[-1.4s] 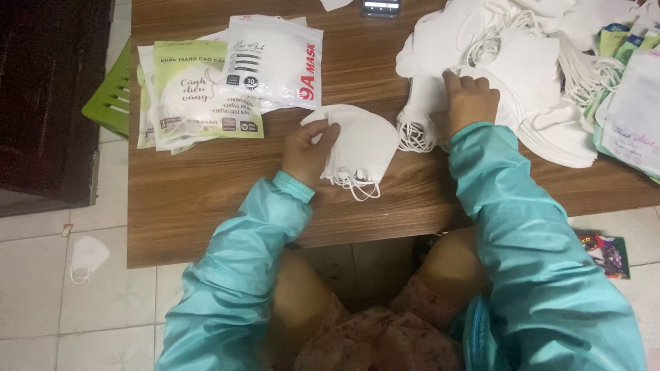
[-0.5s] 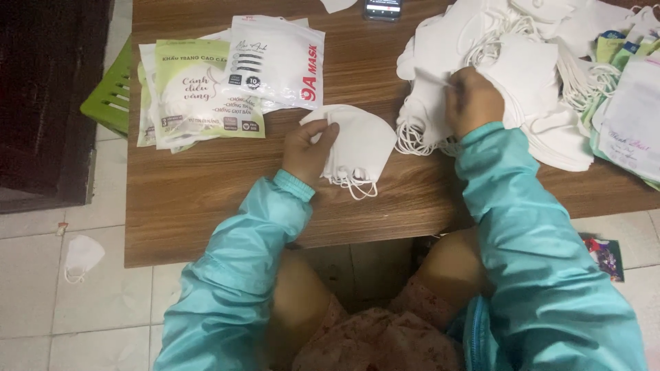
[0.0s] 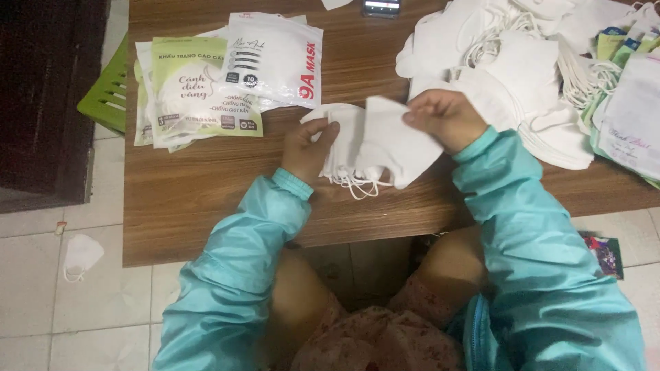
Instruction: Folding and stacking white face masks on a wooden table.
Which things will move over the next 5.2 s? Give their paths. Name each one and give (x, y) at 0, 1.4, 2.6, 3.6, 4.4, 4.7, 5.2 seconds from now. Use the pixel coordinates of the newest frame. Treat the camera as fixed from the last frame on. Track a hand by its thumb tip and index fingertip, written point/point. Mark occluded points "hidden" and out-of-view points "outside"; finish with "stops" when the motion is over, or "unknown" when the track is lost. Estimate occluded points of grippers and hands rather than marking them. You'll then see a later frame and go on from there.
stack of white face masks: (344, 144) (359, 151) stops
white face mask: (397, 140) (366, 149) (363, 147) hidden hidden hidden hidden
white face mask: hidden (420, 104) (427, 88) (369, 150) stops
right hand: (403, 119)/(403, 110) (424, 110)/(430, 84) (441, 83)/(451, 72) (376, 136)/(377, 133) (436, 112)/(445, 87) (448, 112)/(447, 84) (448, 111)/(452, 91)

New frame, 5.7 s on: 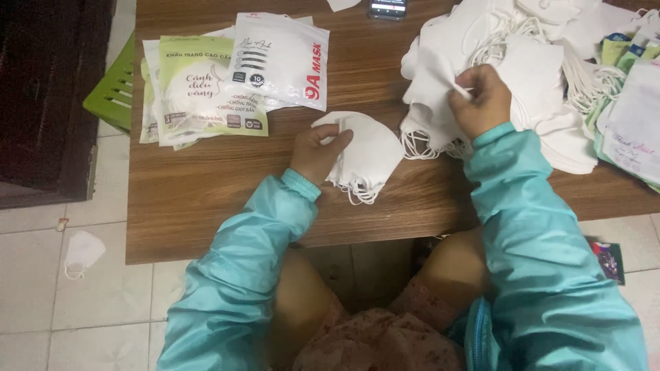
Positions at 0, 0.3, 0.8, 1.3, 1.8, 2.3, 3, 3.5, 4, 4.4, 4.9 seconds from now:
stack of white face masks: (362, 153) (357, 155) (355, 152) (356, 152) (365, 155) (372, 167) (363, 155) (364, 151) (360, 145) (351, 143) (358, 145)
white face mask: (433, 85) (403, 121) (376, 145) (373, 151) (374, 154) (376, 166) (368, 153) (370, 148) (364, 142) hidden hidden
white face mask: hidden hidden hidden hidden (427, 110) (427, 110) (427, 110) (430, 109) (436, 103) (397, 125) (371, 143)
left hand: (351, 133)/(350, 131) (348, 128)/(345, 128) (347, 123)/(344, 122) (360, 127)/(355, 126) (348, 128)/(347, 129) (364, 142)/(359, 141) (340, 129)/(334, 96) (354, 138)/(356, 119) (351, 130)/(352, 123) (348, 117)/(351, 122) (346, 119)/(341, 120)
right hand: (453, 91)/(460, 83) (415, 123)/(411, 99) (384, 144)/(386, 130) (380, 149)/(384, 136) (436, 121)/(449, 91) (454, 111)/(454, 98) (457, 101)/(456, 85) (461, 110)/(457, 95) (453, 89)/(460, 76) (412, 108)/(415, 88) (415, 106)/(412, 92)

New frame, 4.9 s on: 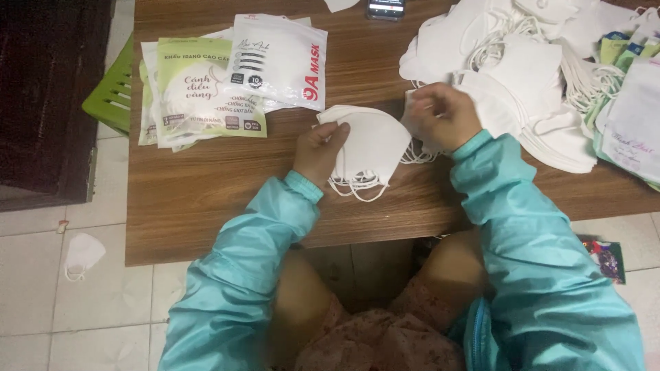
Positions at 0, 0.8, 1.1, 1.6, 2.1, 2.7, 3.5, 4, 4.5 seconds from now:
white face mask: hidden (434, 104) (425, 107) (382, 147) (377, 151) (370, 146) (370, 144) (356, 146) hidden
white face mask: hidden hidden hidden (430, 104) (430, 104) (430, 104) (428, 103) (406, 123) (380, 147)
right hand: (416, 108)/(414, 94) (459, 92)/(462, 86) (446, 89)/(451, 85) (396, 129)/(399, 123) (387, 134)/(391, 130) (451, 120)/(452, 93) (452, 91)/(454, 81) (426, 109)/(428, 102) (394, 133)/(397, 128)

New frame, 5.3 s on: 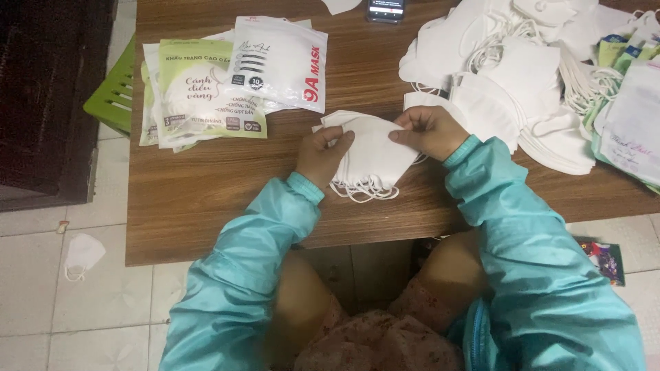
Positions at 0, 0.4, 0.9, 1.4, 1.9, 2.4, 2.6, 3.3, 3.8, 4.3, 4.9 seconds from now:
white face mask: (427, 100) (427, 100) (426, 109) (457, 98) (458, 96) (453, 100) (451, 101) (431, 93) (386, 142) (374, 149) (386, 156)
right hand: (387, 138)/(389, 133) (444, 122)/(452, 97) (451, 103)/(454, 90) (494, 93)/(493, 81) (486, 90)/(496, 80) (484, 100)/(489, 88) (488, 102)/(489, 95) (468, 79)/(470, 68) (399, 129)/(401, 118) (387, 134)/(389, 123) (390, 134)/(389, 127)

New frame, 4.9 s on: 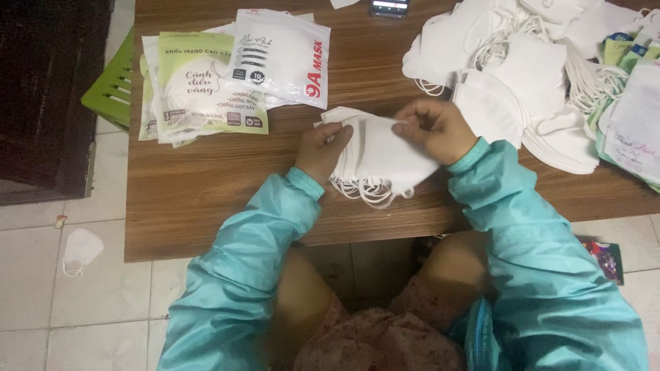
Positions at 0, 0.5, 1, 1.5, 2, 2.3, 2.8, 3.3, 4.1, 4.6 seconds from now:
stack of white face masks: (357, 153) (363, 158) (365, 155) (338, 123) (345, 135) (350, 138) (356, 142) (352, 141) stops
white face mask: (395, 155) (382, 159) (373, 152) hidden hidden hidden hidden hidden hidden hidden
left hand: (356, 124)/(347, 125) (362, 128)/(357, 131) (350, 126)/(347, 129) (292, 105)/(291, 97) (311, 115)/(320, 100) (331, 125)/(329, 111) (343, 132)/(343, 121) (341, 126)/(341, 118) stops
right hand: (393, 130)/(392, 123) (383, 134)/(383, 129) (396, 110)/(397, 105) (361, 131)/(361, 113) (336, 138)/(339, 134) (369, 139)/(375, 109) (433, 120)/(440, 84) (433, 111)/(434, 94) (427, 123)/(418, 112) (423, 104)/(428, 87)

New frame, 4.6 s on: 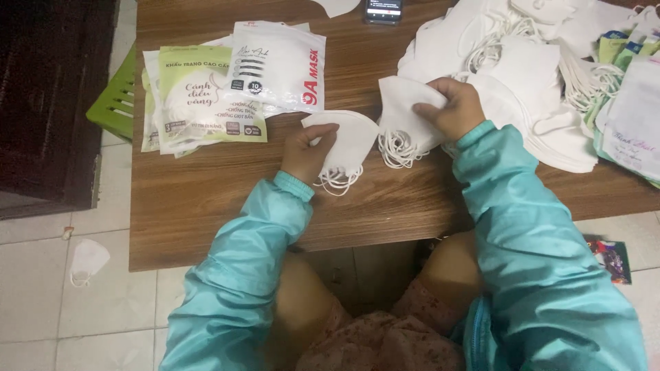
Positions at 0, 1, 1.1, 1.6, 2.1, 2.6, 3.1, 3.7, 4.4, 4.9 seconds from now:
stack of white face masks: (344, 144) (348, 145) (349, 145) (348, 146) (342, 146) (351, 152) stops
white face mask: (409, 109) (358, 143) (358, 144) (355, 145) (344, 146) hidden hidden hidden hidden hidden
white face mask: hidden (410, 115) (410, 115) (408, 114) (396, 126) (369, 154) (367, 158) (361, 153) stops
left hand: (334, 131)/(336, 125) (333, 125)/(337, 125) (335, 126)/(338, 127) (333, 126)/(337, 129) (327, 123)/(332, 126) (345, 130)/(344, 132) (348, 134)/(351, 135) (345, 132)/(340, 133) stops
right hand: (415, 108)/(420, 92) (416, 119)/(426, 93) (416, 126)/(427, 93) (422, 112)/(424, 91) (410, 103)/(410, 92) (377, 132)/(374, 127) (373, 135)/(369, 129) (409, 131)/(420, 98) (419, 109)/(418, 96) (420, 119)/(422, 107)

